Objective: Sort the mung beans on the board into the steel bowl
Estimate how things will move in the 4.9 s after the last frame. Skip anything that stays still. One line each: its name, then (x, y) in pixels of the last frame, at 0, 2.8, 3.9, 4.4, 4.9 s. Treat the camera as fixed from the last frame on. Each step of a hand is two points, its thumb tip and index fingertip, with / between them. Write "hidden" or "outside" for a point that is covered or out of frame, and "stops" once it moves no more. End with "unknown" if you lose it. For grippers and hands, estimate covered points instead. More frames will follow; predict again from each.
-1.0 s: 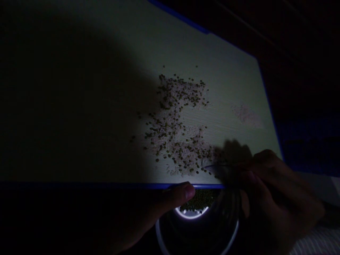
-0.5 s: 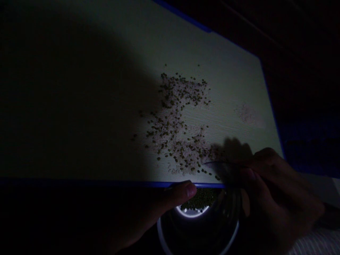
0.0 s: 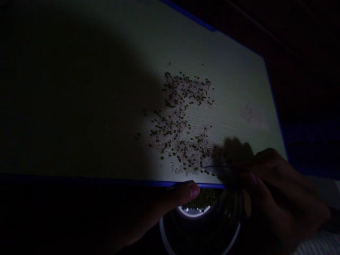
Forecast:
steel bowl: (200, 221) (191, 232) hidden hidden (187, 233)
small metal knife: (224, 170) (227, 164) (214, 181) (210, 181) (215, 178)
left hand: (212, 191)/(189, 199) (179, 191)/(187, 164) unknown
right hand: (245, 170)/(241, 172) (239, 169)/(241, 177) (227, 180)/(225, 183) (221, 178)/(220, 180) (231, 175)/(229, 178)

